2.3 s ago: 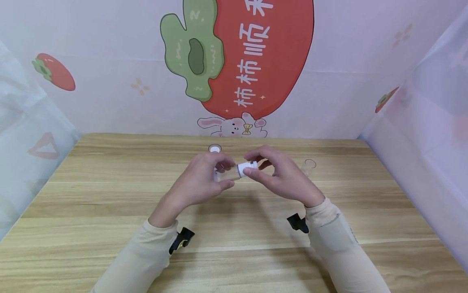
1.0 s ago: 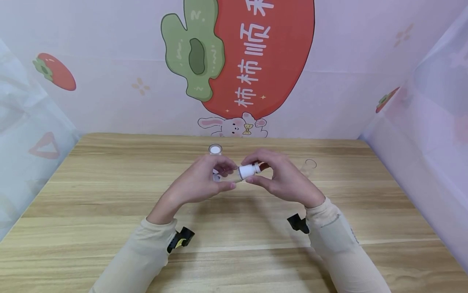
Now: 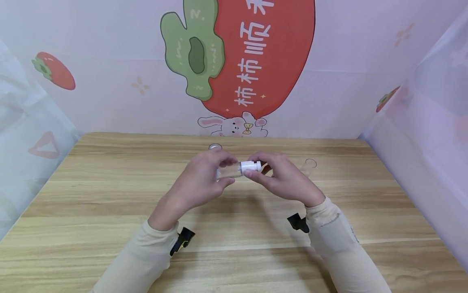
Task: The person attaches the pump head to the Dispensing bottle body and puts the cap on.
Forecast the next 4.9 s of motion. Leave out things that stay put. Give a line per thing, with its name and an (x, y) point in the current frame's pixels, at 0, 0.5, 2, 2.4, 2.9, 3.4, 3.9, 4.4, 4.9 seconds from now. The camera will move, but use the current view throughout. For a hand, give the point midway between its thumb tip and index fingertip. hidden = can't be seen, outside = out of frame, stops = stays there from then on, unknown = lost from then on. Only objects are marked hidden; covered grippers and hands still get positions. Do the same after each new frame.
right hand: (241, 173) (242, 173) (254, 160) (268, 154) (283, 149) (291, 151) (296, 155) (296, 159) (296, 163)

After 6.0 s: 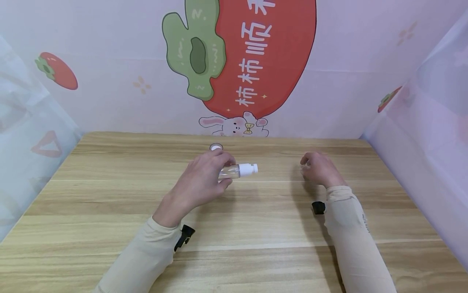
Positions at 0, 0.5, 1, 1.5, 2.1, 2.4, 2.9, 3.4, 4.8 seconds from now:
white pump head: (248, 169) (248, 169) (247, 167) (245, 164) (245, 160) (244, 160) (244, 160) (244, 160) (248, 164)
clear plastic cap: (306, 168) (306, 168) (304, 163) (298, 160) (291, 159) (287, 159) (282, 160) (277, 159) (266, 158)
right hand: (300, 168) (299, 167) (299, 162) (294, 158) (285, 158) (282, 159) (276, 160) (271, 160) (260, 162)

